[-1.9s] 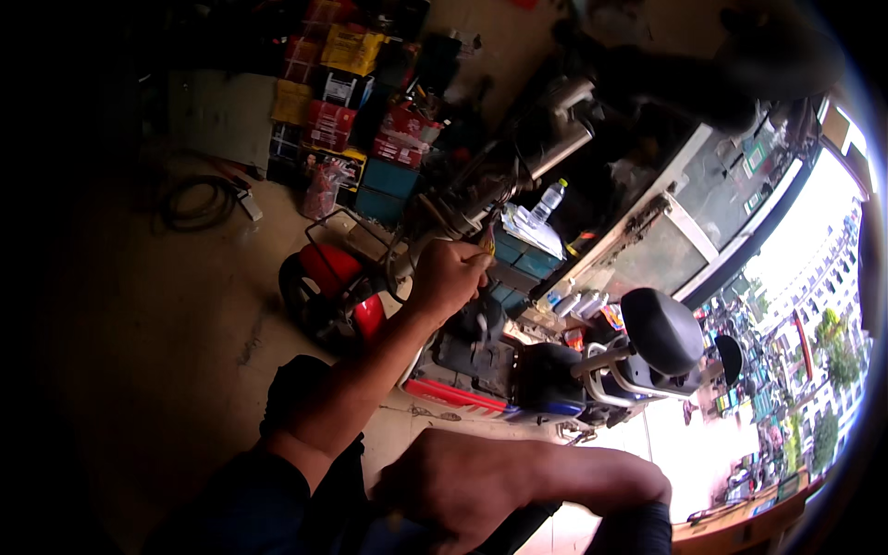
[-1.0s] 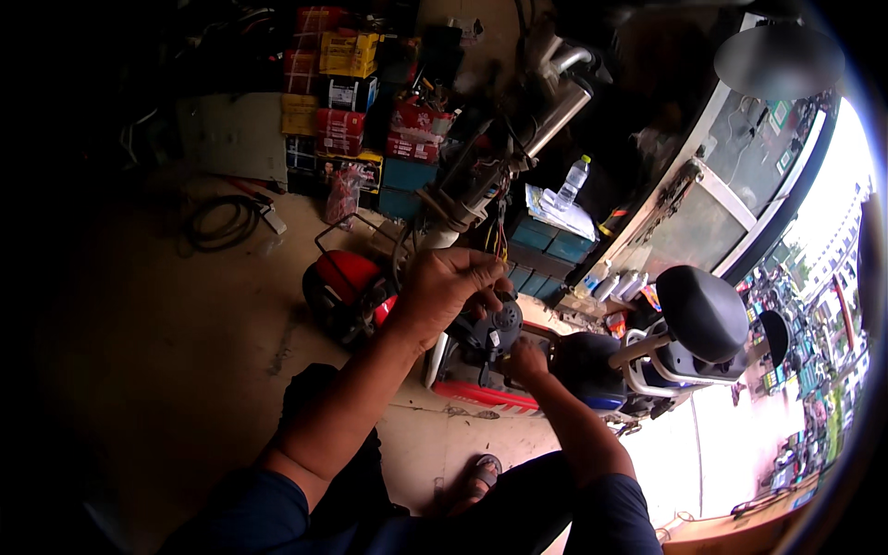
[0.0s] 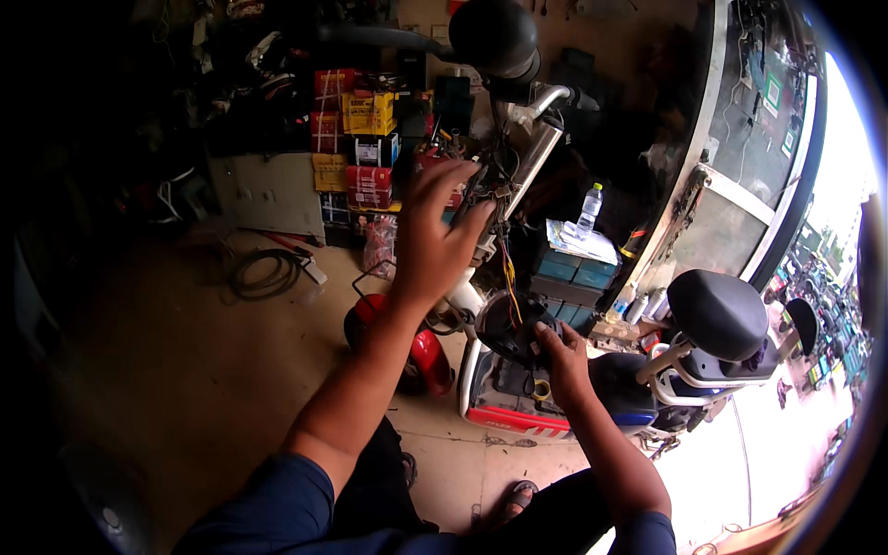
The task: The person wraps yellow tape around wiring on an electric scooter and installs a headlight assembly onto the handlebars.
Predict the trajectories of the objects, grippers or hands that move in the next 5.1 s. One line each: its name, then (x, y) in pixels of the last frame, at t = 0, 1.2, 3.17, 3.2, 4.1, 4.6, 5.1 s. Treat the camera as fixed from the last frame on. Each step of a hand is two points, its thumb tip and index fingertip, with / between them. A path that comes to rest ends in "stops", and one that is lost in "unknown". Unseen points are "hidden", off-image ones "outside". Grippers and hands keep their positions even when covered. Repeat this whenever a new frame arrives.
black headlight assembly: (513, 327) (534, 327) (511, 336) (511, 336) (497, 340) (493, 338) (501, 336)
scooter wiring bundle: (502, 243) (480, 234) (510, 245) (511, 245) (504, 235) (503, 239) (500, 240)
left hand: (482, 198)/(476, 172) (435, 217)/(441, 204) (513, 285)/(514, 280) (515, 287)/(515, 282) (504, 289)/(501, 295) (498, 290)/(499, 290) (506, 287)/(507, 285)
right hand: (541, 327)/(534, 320) (556, 329)/(550, 323) (531, 339)/(530, 327) (530, 339)/(529, 327) (516, 214)/(521, 198) (530, 222)/(527, 214) (525, 216)/(517, 217)

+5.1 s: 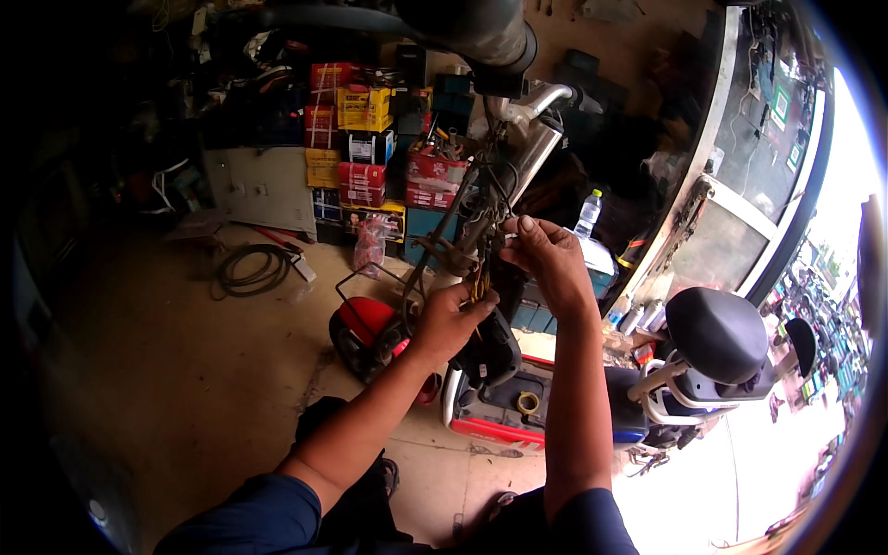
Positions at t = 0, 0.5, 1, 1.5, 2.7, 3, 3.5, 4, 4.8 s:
right hand: (517, 226)/(509, 225) (507, 239)/(514, 224) (524, 227)/(523, 214) (536, 228)/(538, 205) (538, 220)/(534, 201) (512, 240)/(508, 220) (527, 231)/(523, 221) (519, 230)/(513, 216) (520, 221)/(511, 212)

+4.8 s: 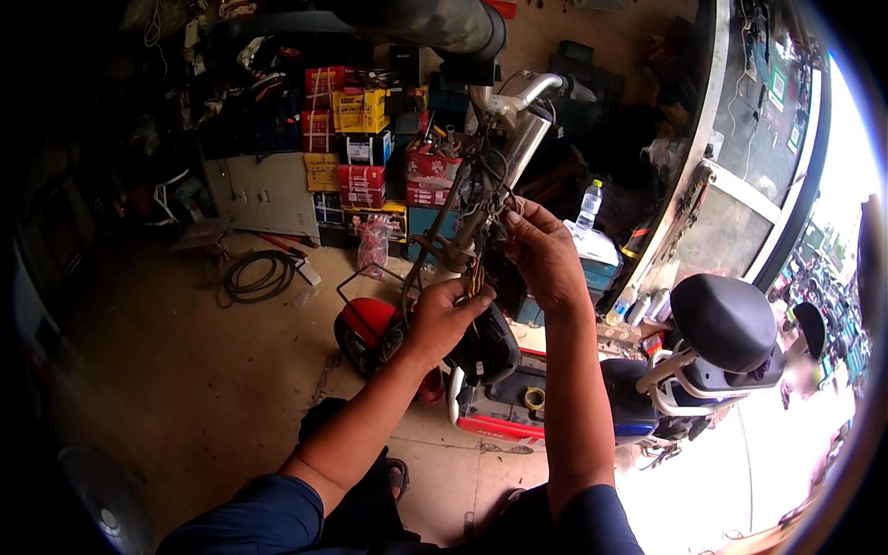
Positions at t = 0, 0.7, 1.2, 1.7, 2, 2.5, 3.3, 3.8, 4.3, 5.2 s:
left hand: (490, 294)/(490, 295) (488, 294)/(490, 289) (487, 294)/(488, 293) (485, 294)/(486, 294) (485, 294)/(486, 293) (483, 295)/(481, 273) (477, 289)/(475, 257) (478, 290)/(475, 256) (477, 290)/(473, 256) (478, 278)/(475, 250)
right hand: (513, 213)/(504, 205) (499, 223)/(500, 215) (541, 207)/(507, 210) (533, 225)/(501, 209) (527, 228)/(500, 211) (536, 219)/(505, 212) (533, 224)/(509, 212) (534, 225)/(508, 212) (534, 227)/(508, 212) (527, 295)/(494, 323)

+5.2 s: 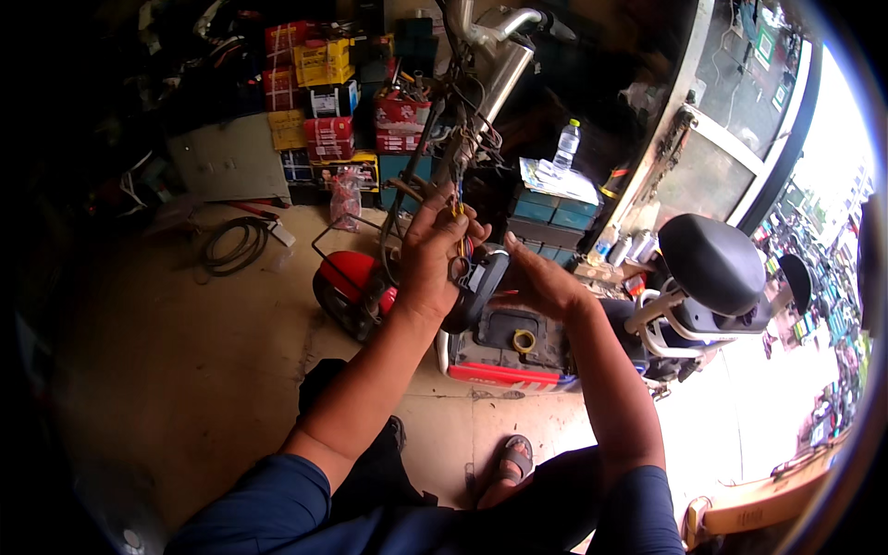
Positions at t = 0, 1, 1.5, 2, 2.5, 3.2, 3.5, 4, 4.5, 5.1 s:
black headlight assembly: (475, 287) (511, 276) (500, 255) (487, 253) (488, 257) (496, 262) (500, 248) (512, 236) (473, 236) (449, 238)
scooter wiring bundle: (459, 180) (437, 166) (437, 166) (437, 166) (437, 166) (437, 166) (437, 166) hidden hidden hidden
left hand: (461, 216)/(456, 187) (514, 265)/(521, 245) (461, 234)/(503, 219) (434, 226)/(493, 210) (427, 222)/(494, 213) (442, 233)/(497, 218) (455, 238)/(491, 210) (630, 151)/(620, 108) (543, 12)/(511, 9) (512, 8)/outside
right hand: (514, 233)/(479, 264) (535, 273)/(527, 263) (562, 295)/(546, 313) (537, 315)/(533, 303) (536, 320)/(527, 319) (555, 282)/(509, 304) (551, 264)/(519, 277) (541, 266)/(517, 254) (499, 271)/(475, 244) (461, 280)/(446, 275)

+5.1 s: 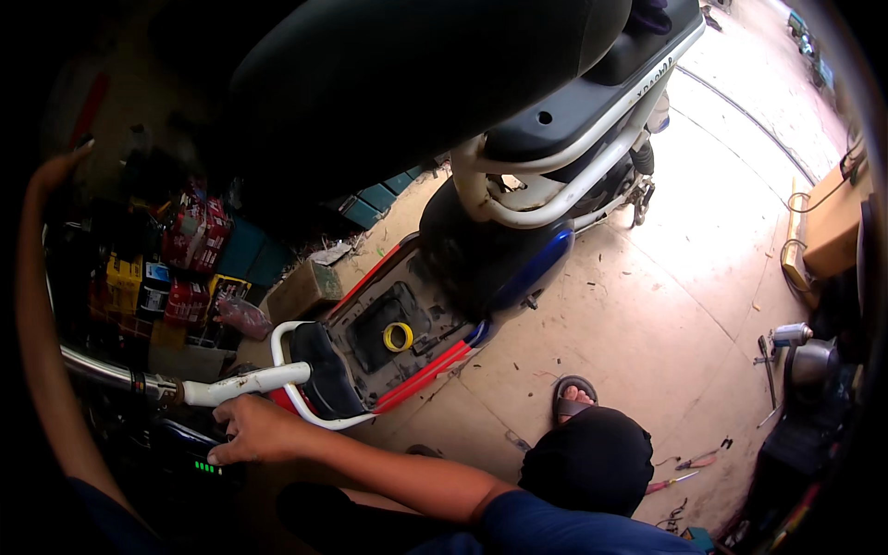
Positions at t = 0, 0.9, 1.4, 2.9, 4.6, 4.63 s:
black headlight assembly: (187, 444) (183, 438) (187, 439) (186, 444) (207, 438) (208, 427)
left hand: (89, 148)/(83, 159) (85, 154)/(82, 166) (81, 160)/(74, 152) (79, 161)/(70, 151) (101, 130)/(78, 123) (95, 131)/(70, 119)
right hand: (221, 460)/(232, 438) (219, 455)/(226, 433) (221, 452)/(227, 427) (221, 459)/(226, 430) (233, 433)/(232, 396) (233, 435)/(232, 397)

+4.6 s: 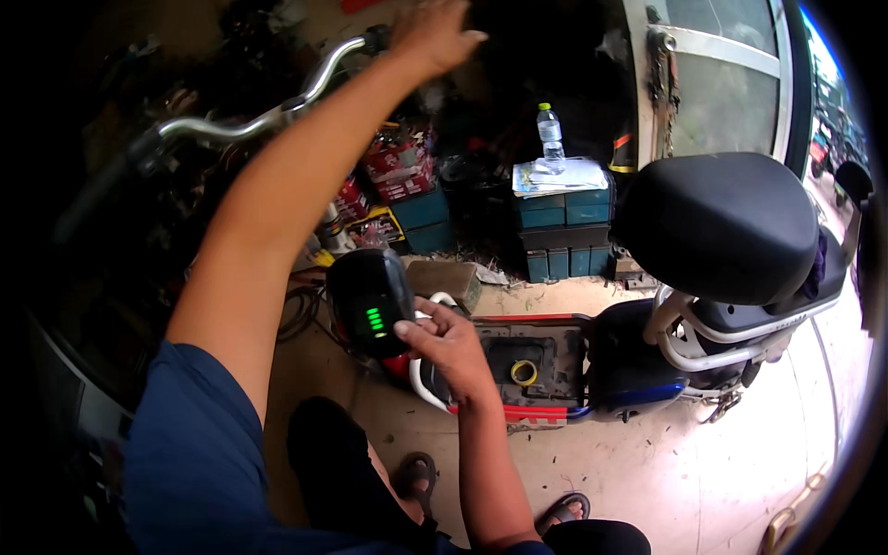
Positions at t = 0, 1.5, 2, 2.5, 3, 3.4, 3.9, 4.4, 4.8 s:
black headlight assembly: (372, 301) (379, 321) (360, 334) (327, 344) (286, 316) (294, 319) (275, 304) (275, 275) (273, 265)
scooter wiring bundle: hidden (282, 246) (282, 246) (282, 246) (282, 246) (292, 219) (272, 235) (289, 215) (261, 210)
left hand: (478, 34)/outside (328, 344)/(347, 305) (363, 363)/(302, 315) (290, 317)/(336, 310) (250, 313)/(294, 291) (264, 308)/(297, 287) (249, 288)/(273, 264) (249, 256)/(273, 237) (249, 245)/(265, 226)
right hand: (401, 327)/(408, 301) (416, 381)/(405, 383) (399, 372)/(415, 327) (328, 304)/(324, 313) (285, 187)/(332, 199) (294, 142)/(296, 157) (274, 180)/(278, 195) (286, 185)/(322, 196) (322, 191)/(261, 149)

